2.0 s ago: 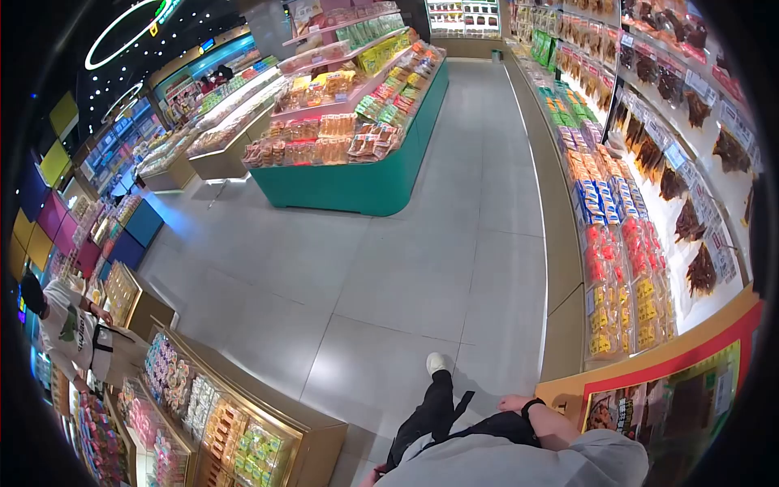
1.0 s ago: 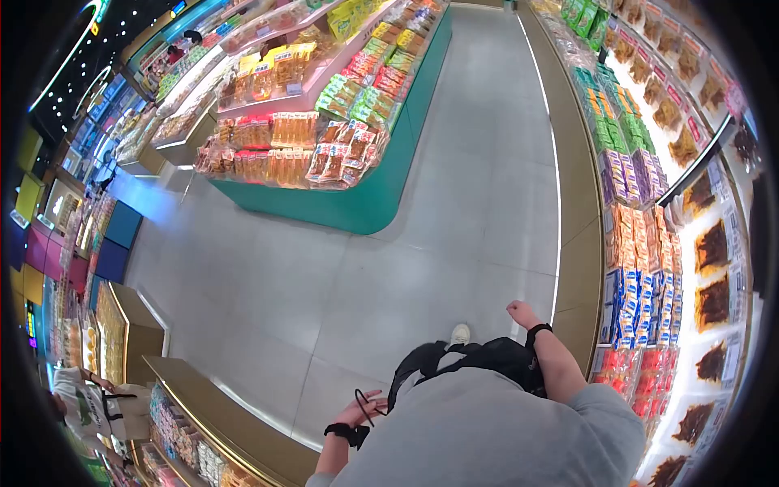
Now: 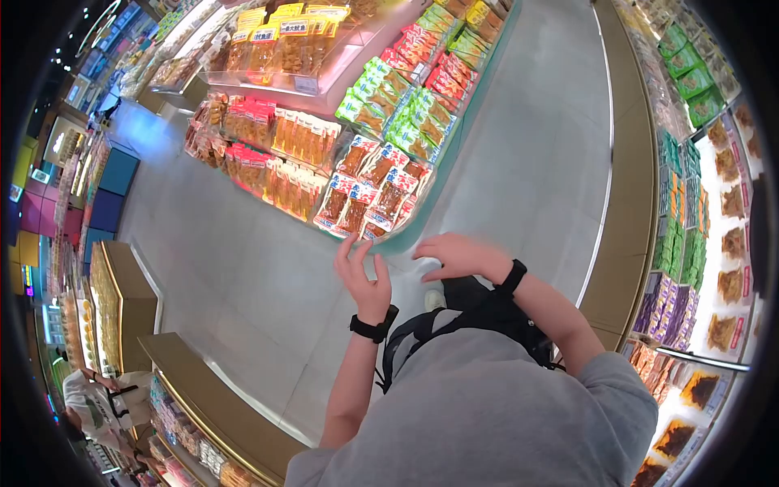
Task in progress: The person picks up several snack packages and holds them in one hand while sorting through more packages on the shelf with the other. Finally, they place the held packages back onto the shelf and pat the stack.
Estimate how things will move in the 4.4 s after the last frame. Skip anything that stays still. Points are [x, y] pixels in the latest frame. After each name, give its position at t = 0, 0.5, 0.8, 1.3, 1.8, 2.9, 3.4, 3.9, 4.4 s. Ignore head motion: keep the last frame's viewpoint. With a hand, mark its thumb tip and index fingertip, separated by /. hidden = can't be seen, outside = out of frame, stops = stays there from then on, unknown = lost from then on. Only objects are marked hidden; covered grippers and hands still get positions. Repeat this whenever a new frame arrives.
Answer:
left hand: [377, 258]/[371, 244] [333, 149]/[324, 140] [362, 119]/[362, 108] [379, 146]/[377, 138] [383, 211]/[374, 207] [342, 298]/[339, 299] [356, 267]/[354, 271] [366, 201]/[368, 196] [382, 200]/[382, 195]
right hand: [427, 281]/[421, 260] [375, 218]/[363, 219] [381, 192]/[370, 203] [394, 177]/[389, 179] [412, 193]/[413, 185] [424, 307]/[431, 313] [407, 258]/[413, 254] [395, 197]/[407, 184] [401, 193]/[411, 180]

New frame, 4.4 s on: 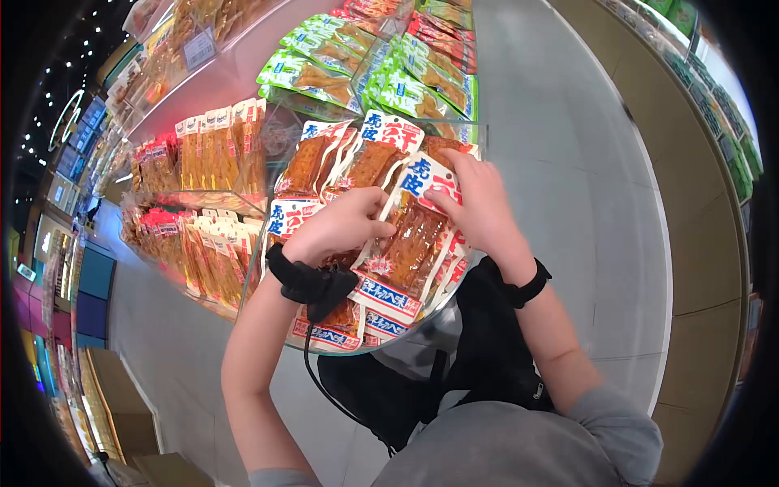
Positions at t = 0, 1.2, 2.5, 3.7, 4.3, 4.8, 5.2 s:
dried tofu snack packet: [409, 237] [491, 157] [408, 200] [469, 161] [453, 169] [413, 199] [433, 174]
dried tofu snack packet: hidden [405, 269] [359, 210] [431, 160] [416, 170] [354, 213] hidden
dried tofu snack packet: [337, 292] [337, 292] [337, 292] [337, 292] [333, 268] [333, 218] [375, 183]
left hand: [390, 228]/[386, 216] [392, 218]/[395, 200] [335, 158]/[343, 145] [290, 160]/[295, 144] [316, 216]/[314, 207] [317, 164]/[326, 154] [327, 165]/[361, 153]
right hand: [432, 195]/[447, 158] [519, 166]/[521, 152] [427, 178]/[414, 172] [465, 176]/[465, 147] [452, 185]/[448, 154] [400, 230]/[389, 191] [420, 199]/[417, 162]

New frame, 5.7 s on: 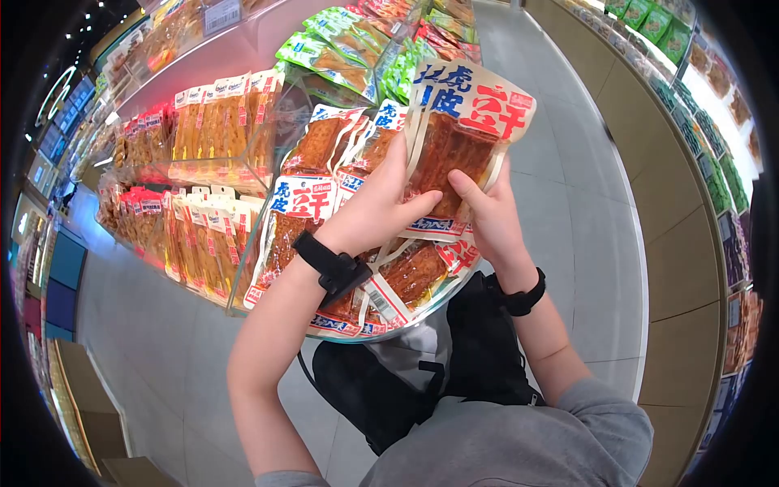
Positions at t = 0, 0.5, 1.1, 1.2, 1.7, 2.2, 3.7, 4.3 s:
dried tofu snack packet: [459, 153] [459, 159] [484, 149] [484, 152] [480, 151] [511, 159] [471, 161] [465, 167]
dried tofu snack packet: [388, 146] [388, 146] [388, 146] [388, 146] [388, 146] [390, 153] [408, 115] [430, 140]
left hand: [443, 197]/[425, 124] [437, 200]/[417, 120] [456, 217]/[426, 113] [453, 231]/[432, 118] [433, 225]/[430, 120] [381, 173]/[361, 141] [395, 149]/[381, 119] [416, 153]/[433, 143]
right hand: [455, 171]/[462, 137] [449, 180]/[452, 140] [471, 163]/[470, 137] [474, 162]/[474, 137] [478, 161]/[471, 135] [524, 152]/[498, 134] [472, 172]/[463, 138] [471, 176]/[458, 143]

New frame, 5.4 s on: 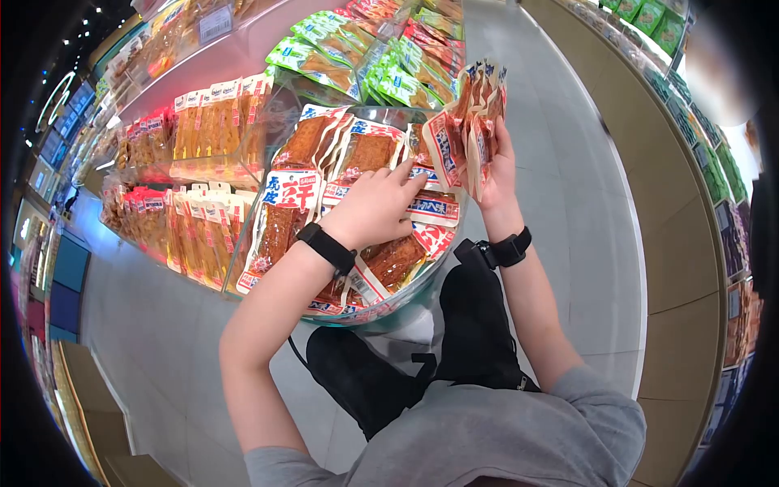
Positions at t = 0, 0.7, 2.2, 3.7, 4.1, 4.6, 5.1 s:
dried tofu snack packet: [484, 131] [511, 142] [494, 143] [574, 204] [568, 208] [559, 211] [549, 214]
dried tofu snack packet: [450, 136] [473, 152] [465, 138] hidden hidden hidden hidden
dried tofu snack packet: [428, 156] [432, 157] [438, 147] [531, 169] [521, 174] [510, 181] [499, 187]
dried tofu snack packet: hidden hidden [418, 191] [437, 161] [433, 173] stops
left hand: [406, 217]/[424, 177] [407, 189]/[413, 172] [376, 148]/[386, 127] [404, 178]/[409, 167] [402, 215]/[390, 205] [350, 209]/[364, 165] [349, 218]/[354, 177]
right hand: [500, 120]/[475, 107] [525, 132]/[498, 118] [510, 137]/[475, 119] [586, 206]/[567, 181] [579, 211]/[560, 186] unknown

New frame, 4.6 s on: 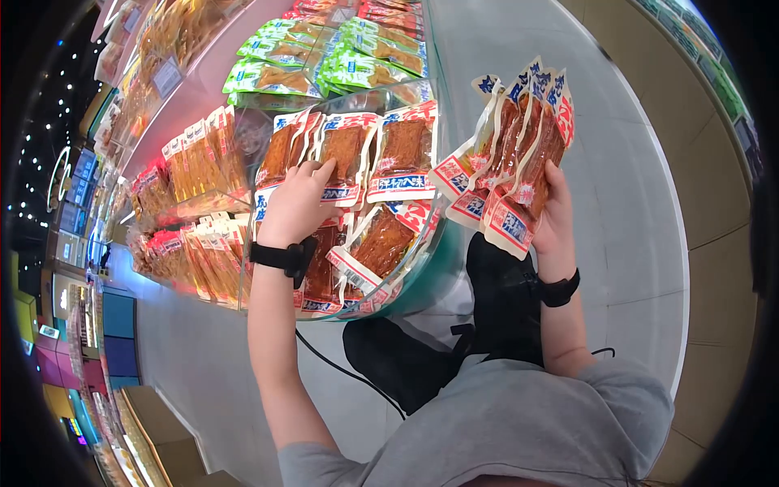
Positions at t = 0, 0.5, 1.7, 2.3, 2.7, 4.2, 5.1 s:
dried tofu snack packet: [546, 160] [536, 166] hidden [524, 167] [521, 173] [566, 164] [577, 170]
dried tofu snack packet: [482, 138] [472, 148] hidden [450, 156] [430, 153] [500, 135] [510, 132]
dried tofu snack packet: [382, 242] [382, 242] [387, 241] [340, 256] [393, 165] [480, 171] [468, 170]
dried tofu snack packet: hidden hidden hidden hidden [367, 261] [396, 222] [392, 227]
left hand: [329, 209]/[331, 163] [327, 218]/[322, 178] [377, 252]/[357, 233] [329, 263]/[309, 253] [385, 168]/[380, 168] [404, 265]/[394, 254] [372, 266]/[387, 260]

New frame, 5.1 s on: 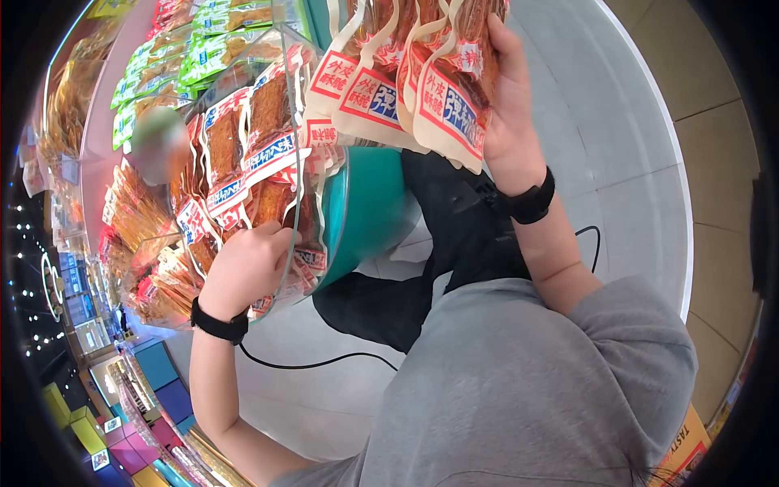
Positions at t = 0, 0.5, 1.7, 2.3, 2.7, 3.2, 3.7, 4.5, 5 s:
dried tofu snack packet: [469, 55] [437, 65] [411, 83] [410, 87] [381, 96] [459, 60] [491, 56] [465, 76] [421, 80]
dried tofu snack packet: [343, 49] [317, 82] [319, 97] [306, 104] hidden hidden hidden hidden hidden
dried tofu snack packet: [321, 116] [304, 144] [317, 142] [307, 151] hidden hidden hidden hidden hidden
dried tofu snack packet: [271, 213] [223, 237] [250, 183] [227, 192] [223, 177] [316, 99] [349, 97] [324, 116] [278, 146]
left hand: [279, 255]/[291, 242] [190, 289]/[206, 285] [279, 198]/[266, 151] [276, 192]/[235, 129] [237, 177]/[235, 123] [200, 193]/[208, 156] [295, 227]/[286, 174] [280, 243]/[302, 199] [259, 264]/[274, 246]
right hand: [491, 21]/[440, 2] [454, 26]/[389, 21] [430, 71]/[369, 71] [431, 69]/[360, 66] [394, 66]/[338, 57] [453, 59]/[409, 37] [515, 52]/[444, 27] [482, 49]/[424, 31] [437, 45]/[366, 42]

